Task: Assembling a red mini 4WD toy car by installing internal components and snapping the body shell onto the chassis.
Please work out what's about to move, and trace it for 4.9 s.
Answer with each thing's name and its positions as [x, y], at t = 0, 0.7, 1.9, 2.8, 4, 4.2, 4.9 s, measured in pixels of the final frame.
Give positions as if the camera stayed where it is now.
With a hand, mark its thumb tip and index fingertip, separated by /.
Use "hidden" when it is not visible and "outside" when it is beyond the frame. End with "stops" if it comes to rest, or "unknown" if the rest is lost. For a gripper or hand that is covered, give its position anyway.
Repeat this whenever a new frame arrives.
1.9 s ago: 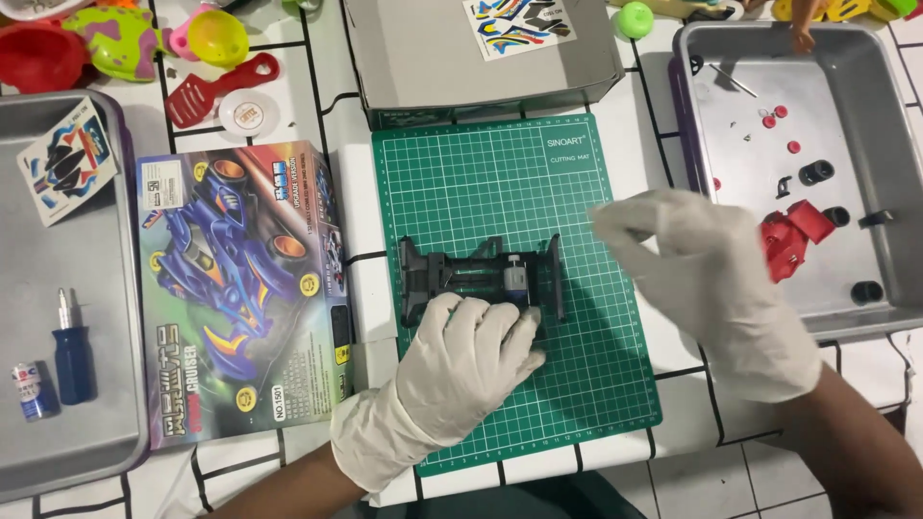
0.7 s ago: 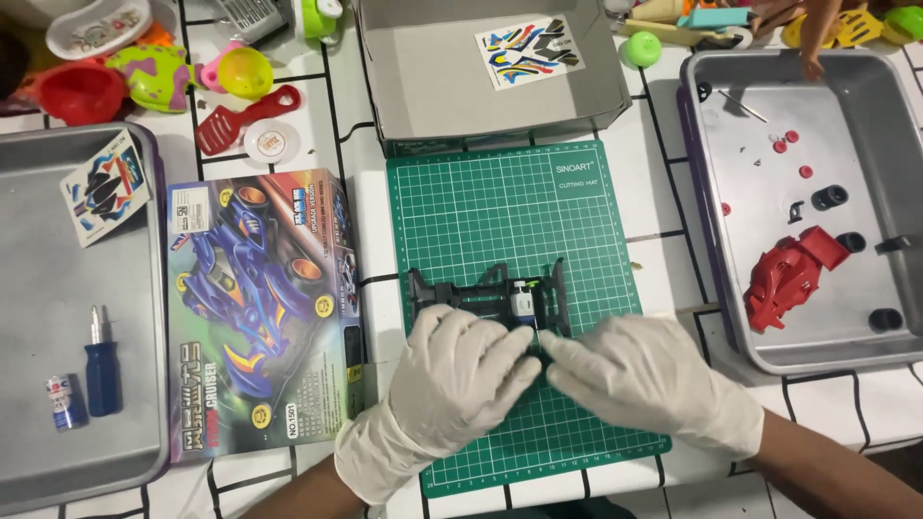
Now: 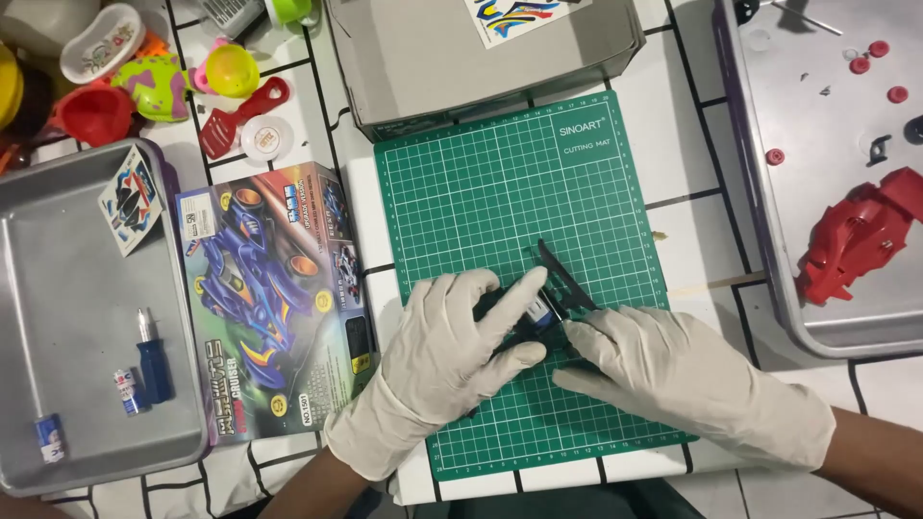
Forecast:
black toy car chassis: [528, 310] [537, 313] [525, 327] [521, 327] [527, 321] stops
black wheel with metal axle: [562, 326] [566, 325] [561, 307] [563, 293] [574, 291] stops
left hand: [537, 354]/[535, 270] [524, 290]/[529, 266] [510, 286]/[516, 274] [506, 283]/[506, 277] [507, 275]/[508, 279] stops
right hand: [556, 370]/[575, 323] [570, 355]/[576, 329] [584, 326]/[570, 293] [591, 322]/[574, 294] [582, 313]/[586, 288] stops

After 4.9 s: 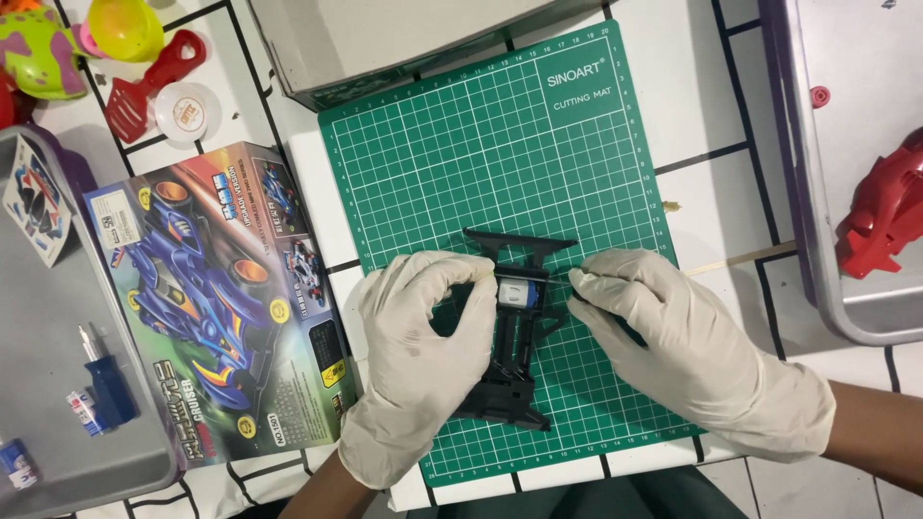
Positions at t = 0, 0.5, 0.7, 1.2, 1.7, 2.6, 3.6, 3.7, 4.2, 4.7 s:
black toy car chassis: [513, 330] [512, 329] [509, 321] [512, 319] [512, 321] [498, 318] stops
black wheel with metal axle: [565, 284] [573, 292] [578, 289] [581, 289] [581, 293] [569, 320] [559, 330] [559, 331] [565, 325] [565, 320]
left hand: [485, 274]/[491, 279] [504, 293]/[493, 266] [544, 327]/[484, 258] [562, 339]/[489, 266] [559, 349]/[492, 264] [530, 355]/[491, 260] [522, 358]/[488, 257] [523, 359]/[489, 259] [524, 356]/[494, 259] [524, 352]/[497, 259]
right hand: [574, 306]/[581, 280] [577, 313]/[582, 268] [580, 314]/[585, 259] [579, 316]/[591, 274] [578, 311]/[590, 276] [560, 340]/[577, 309] [552, 347]/[568, 311] [548, 352]/[574, 315] [554, 343]/[578, 309] [556, 340]/[585, 325]

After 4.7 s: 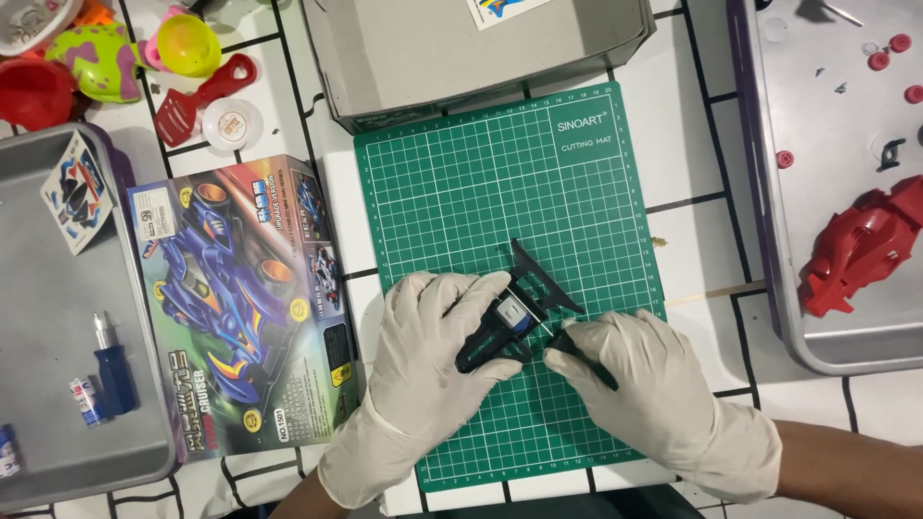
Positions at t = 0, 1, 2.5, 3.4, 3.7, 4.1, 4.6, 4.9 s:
black toy car chassis: [499, 326] [501, 336] [506, 347] [516, 342] [513, 340] [507, 329] [514, 321] [510, 328]
black wheel with metal axle: [560, 340] [536, 363] hidden hidden hidden [524, 366] [540, 356] [541, 365]
black wheel: outside outside [580, 262] [551, 313] [551, 314] [535, 288] [535, 280] [533, 288]
left hand: [522, 367]/[504, 278] [518, 398]/[512, 277] [529, 357]/[521, 321] [527, 346]/[526, 313] [508, 347]/[520, 322] [532, 347]/[512, 307] [535, 350]/[514, 295] [510, 352]/[506, 312]
right hand: [551, 357]/[578, 346] [525, 374]/[594, 361] [572, 279]/[570, 256] [569, 331]/[563, 295] [573, 330]/[561, 295] [547, 384]/[536, 265] [542, 371]/[527, 262] [539, 360]/[532, 262]

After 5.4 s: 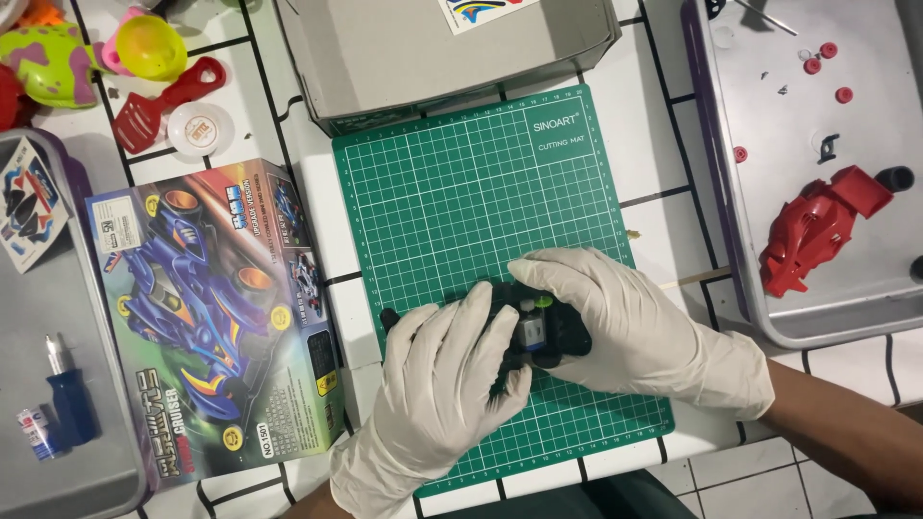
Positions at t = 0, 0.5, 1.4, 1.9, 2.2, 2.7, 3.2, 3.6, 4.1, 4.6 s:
black toy car chassis: [512, 327] [514, 335] [495, 304] [493, 305] [494, 310] [498, 303] stops
black wheel with metal axle: [545, 359] [550, 368] [554, 340] stops
black wheel: [522, 290] [527, 294] [508, 264] stops
black tire: [894, 179] [894, 179] [894, 179] [894, 179] [904, 172] outside outside [842, 210] [552, 336] [553, 359]
black wheel hub: outside outside outside outside outside outside outside [905, 224] [545, 345] [554, 360]
left hand: [519, 351]/[508, 312] [522, 351]/[513, 315] [526, 344]/[474, 275] [512, 366]/[451, 299] [507, 369]/[451, 307] [513, 383]/[456, 316] [518, 386]/[457, 311] [556, 457]/[522, 394] [548, 359]/[527, 352] [554, 373]/[546, 353]
right hand: [535, 339]/[519, 266] [533, 346]/[525, 272] [665, 237]/[696, 172] outside [921, 186]/[904, 164] outside outside [865, 220]/[864, 183] [578, 373]/[555, 318] [577, 393]/[564, 336]

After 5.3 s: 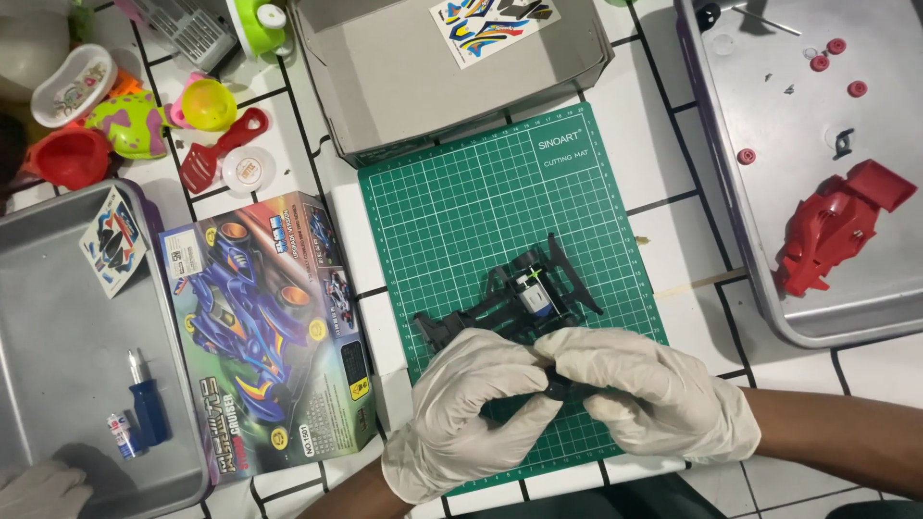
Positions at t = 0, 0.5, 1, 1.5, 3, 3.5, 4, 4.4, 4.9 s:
black wheel hub: [554, 383] [558, 378] [557, 375] [552, 376] [564, 392] [562, 382] [561, 380] [559, 379] [602, 353]
left hand: [557, 385]/[541, 378] [554, 388]/[540, 367] [555, 381]/[546, 360] [551, 390]/[535, 356] [571, 408]/[551, 382] [526, 401]/[531, 370] [581, 399]/[544, 356] [553, 386]/[537, 342] [569, 405]/[530, 346]
right hand: [596, 405]/[564, 361] [586, 401]/[568, 365] [569, 388]/[566, 354] [571, 405]/[567, 352] [585, 399]/[572, 375] [607, 374]/[628, 397] [581, 361]/[622, 394] [560, 397]/[553, 350] [573, 392]/[548, 373]

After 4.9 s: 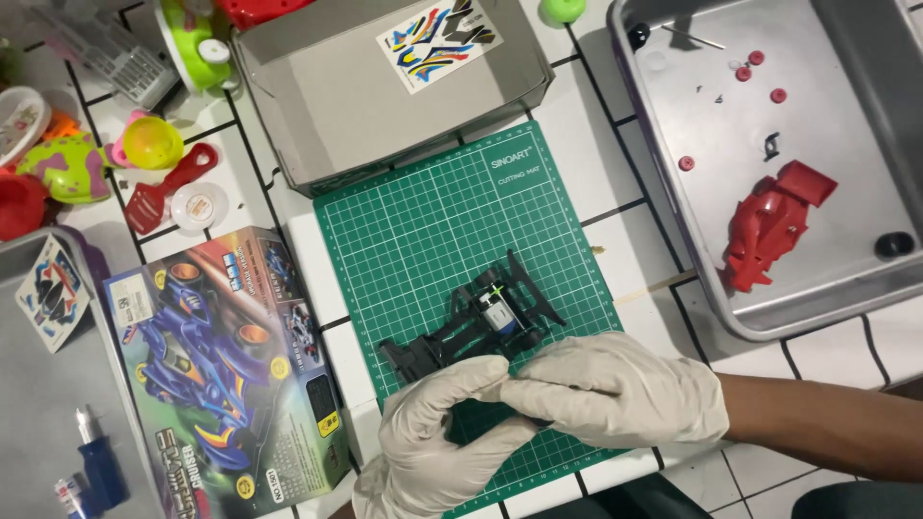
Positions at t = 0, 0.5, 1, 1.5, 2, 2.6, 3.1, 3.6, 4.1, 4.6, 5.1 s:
black tire: [531, 415] [598, 335] [672, 245] [820, 100] [869, 137] hidden hidden [858, 163] stops
black wheel hub: [562, 363] [597, 334] [667, 240] [814, 99] hidden hidden hidden [858, 165] stops
black tire: [894, 245] [894, 245] [894, 245] [894, 245] [894, 245] [894, 245] [911, 231] outside [646, 24] [574, 204] [504, 364]
black wheel hub: [637, 36] [637, 36] [637, 36] [637, 36] [637, 36] [637, 36] [637, 36] [637, 36] [634, 23] [566, 212] [490, 371]
left hand: [536, 417]/[492, 362] [494, 438]/[467, 370] [493, 437]/[475, 371] [487, 444]/[476, 381] [488, 424]/[473, 368] [483, 410]/[471, 358] [483, 405]/[474, 354] [494, 429]/[493, 376] [523, 506]/[523, 433] [488, 470]/[482, 424] [491, 384]/[469, 363]
right hand: [540, 404]/[510, 388] [577, 359]/[569, 316] [639, 255]/[619, 224] [787, 121]/[769, 113] [852, 157]/[817, 165] [850, 152]/[859, 185] [887, 167]/[880, 191] [921, 226]/outside [648, 30]/[633, 39] [576, 213]/[573, 182] [509, 384]/[508, 339]

